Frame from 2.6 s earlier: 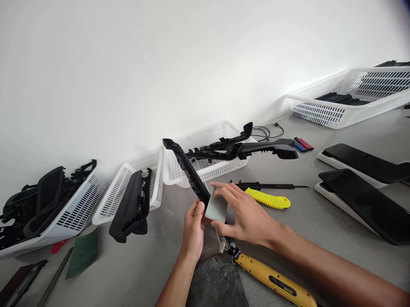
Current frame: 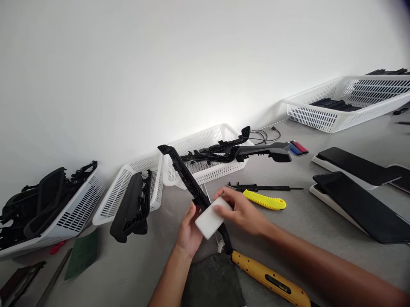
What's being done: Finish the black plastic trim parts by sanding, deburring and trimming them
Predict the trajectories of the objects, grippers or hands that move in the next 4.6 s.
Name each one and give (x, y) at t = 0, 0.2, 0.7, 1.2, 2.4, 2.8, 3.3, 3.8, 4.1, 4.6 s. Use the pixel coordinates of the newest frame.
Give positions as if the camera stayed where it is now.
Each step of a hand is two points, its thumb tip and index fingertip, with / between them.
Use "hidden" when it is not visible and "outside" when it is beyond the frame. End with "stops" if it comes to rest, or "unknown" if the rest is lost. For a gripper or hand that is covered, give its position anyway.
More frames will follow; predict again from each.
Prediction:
long black plastic trim piece: (196, 192) (198, 193) (203, 178) (204, 170) (197, 171) (198, 172) (196, 169) (199, 172) stops
white and grey sanding block: (213, 217) (220, 200) (218, 195) (222, 191) (222, 198) (223, 202) (222, 199) (206, 199) (214, 189) (209, 196)
left hand: (195, 201)/(201, 201) (196, 201)/(201, 200) (208, 204)/(215, 201) (212, 207)/(216, 204) (206, 205)/(210, 215) (206, 206)/(210, 215) (208, 205)/(207, 213) (213, 209)/(217, 208) (215, 209)/(219, 205) (213, 207)/(219, 203)
right hand: (214, 203)/(217, 199) (217, 196)/(219, 193) (220, 186)/(224, 184) (223, 184)/(223, 184) (223, 189)/(228, 190) (222, 196)/(230, 194) (221, 199)/(231, 194) (219, 203)/(207, 197) (221, 199)/(212, 192) (221, 198)/(210, 192)

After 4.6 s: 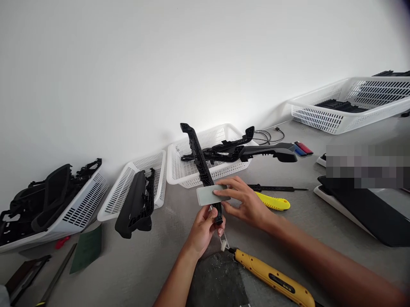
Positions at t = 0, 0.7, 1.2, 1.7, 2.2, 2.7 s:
long black plastic trim piece: (204, 171) (203, 168) (202, 170) (204, 169) (200, 174) (180, 189)
left hand: (217, 206)/(222, 202) (214, 204)/(219, 202) (216, 205)/(220, 198) (220, 206)/(223, 201) (227, 213)/(229, 216) (223, 209)/(226, 223)
right hand: (224, 197)/(213, 191) (221, 200)/(213, 183) (222, 200)/(214, 177) (221, 197)/(216, 181) (224, 205)/(212, 192) (227, 208)/(210, 201)

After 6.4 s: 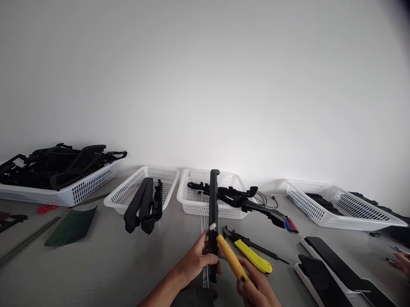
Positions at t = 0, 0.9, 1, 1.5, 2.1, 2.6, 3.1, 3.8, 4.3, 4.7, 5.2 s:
long black plastic trim piece: (213, 220) (214, 221) (217, 221) (230, 226) (233, 227) (238, 234) (240, 240) (237, 236) (239, 241) (241, 241) (239, 237)
yellow rotary polishing tool: (234, 263) (249, 295) (251, 298) (246, 275) (249, 272) (273, 256) (302, 255) (330, 255) (321, 258) (297, 271) (300, 275)
left hand: (221, 259)/(220, 235) (206, 225)/(204, 254) (208, 227)/(208, 250) (215, 234)/(227, 235) (216, 236)/(229, 238) (221, 242)/(232, 243) (217, 245)/(228, 248) (208, 239)/(217, 245) (210, 243)/(218, 247) (211, 244)/(219, 248) (211, 240)/(219, 255)

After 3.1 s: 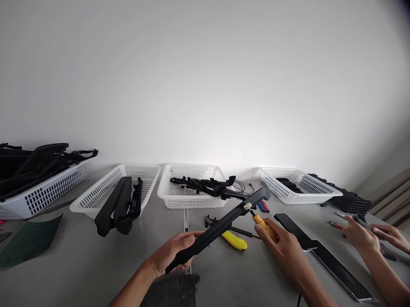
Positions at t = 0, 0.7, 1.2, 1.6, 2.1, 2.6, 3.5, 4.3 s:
yellow rotary polishing tool: (267, 231) (287, 228) (280, 232) (262, 245) (264, 248) (261, 248) (261, 249) (264, 249)
left hand: (196, 236)/(208, 237) (187, 231)/(198, 236) (189, 235)/(198, 238) (190, 235)/(199, 238) (189, 232)/(198, 244) (190, 232)/(199, 251) (189, 233)/(195, 253) (191, 235)/(198, 255)
right hand: (254, 225)/(256, 230) (275, 220)/(278, 232) (266, 224)/(269, 233) (247, 239)/(248, 241) (251, 240)/(250, 240) (249, 240)/(247, 239) (248, 241)/(248, 240) (252, 242)/(252, 243)

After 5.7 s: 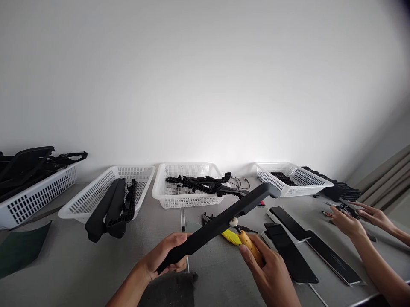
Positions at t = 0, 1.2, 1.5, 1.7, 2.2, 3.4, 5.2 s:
long black plastic trim piece: (216, 225) (215, 225) (213, 223) (212, 220) (211, 219) (215, 222) (177, 195)
yellow rotary polishing tool: (252, 251) (254, 245) (239, 258) (211, 278) (219, 260) (279, 228) (211, 264)
left hand: (189, 234)/(198, 251) (189, 234)/(194, 250) (189, 230)/(196, 246) (192, 227)/(201, 237) (193, 229)/(206, 236) (190, 241)/(201, 236) (169, 214)/(180, 209)
right hand: (240, 242)/(240, 241) (242, 238)/(242, 242) (223, 255)/(223, 254) (197, 276)/(199, 274) (204, 260)/(206, 261) (268, 222)/(270, 231) (205, 276)/(204, 244)

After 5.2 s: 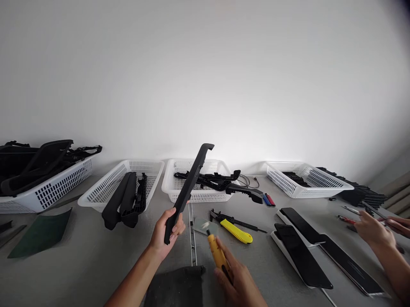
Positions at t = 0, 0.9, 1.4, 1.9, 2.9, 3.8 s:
long black plastic trim piece: (186, 189) (191, 188) (188, 204) (197, 202) (214, 200) (205, 201)
yellow rotary polishing tool: (220, 258) (211, 260) (209, 269) stops
dark grey cloth: (174, 288) (174, 288) (188, 262) (198, 208) (226, 160) (202, 201)
left hand: (179, 208)/(189, 203) (194, 216)/(196, 212) (175, 209)/(198, 210) unknown
right hand: (212, 269)/(212, 239) (202, 283)/(193, 264) (194, 248)/(190, 248) (207, 190)/(211, 182) (234, 150)/(238, 150) (209, 196)/(216, 203)

